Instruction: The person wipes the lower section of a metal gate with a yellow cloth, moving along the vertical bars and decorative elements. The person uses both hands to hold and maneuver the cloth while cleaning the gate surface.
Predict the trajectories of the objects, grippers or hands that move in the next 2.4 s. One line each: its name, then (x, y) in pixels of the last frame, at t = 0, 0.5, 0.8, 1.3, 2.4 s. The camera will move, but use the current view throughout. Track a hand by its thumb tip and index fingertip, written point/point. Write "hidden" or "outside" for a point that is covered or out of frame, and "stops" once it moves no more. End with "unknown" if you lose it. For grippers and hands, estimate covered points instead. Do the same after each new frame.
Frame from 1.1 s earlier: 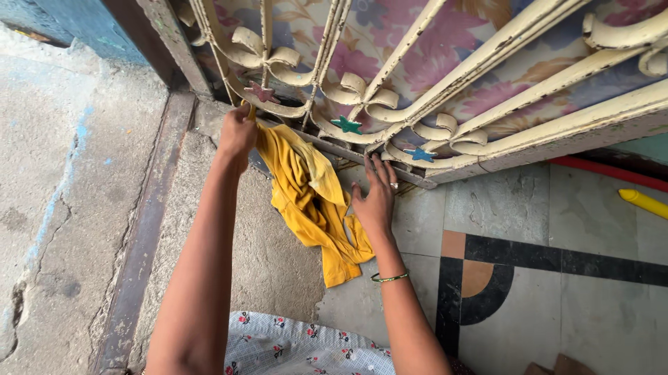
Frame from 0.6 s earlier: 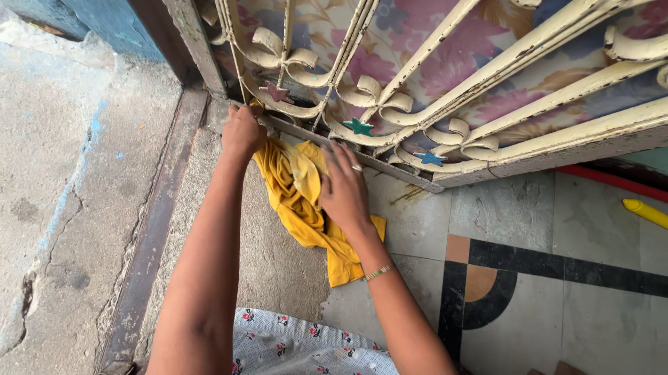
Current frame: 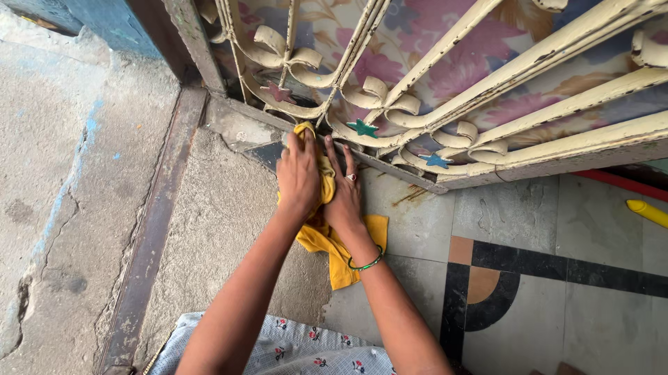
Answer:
yellow cloth: (324, 214) (320, 213) (323, 207) (338, 225) (479, 232)
left hand: (309, 157)/(303, 131) (308, 151)/(300, 132) (303, 147)/(299, 124) (346, 182)/(347, 176) (582, 248)/(590, 222)
right hand: (313, 181)/(322, 143) (314, 183)/(330, 138) (328, 176)/(331, 135) (357, 207)/(363, 170) (657, 142)/outside

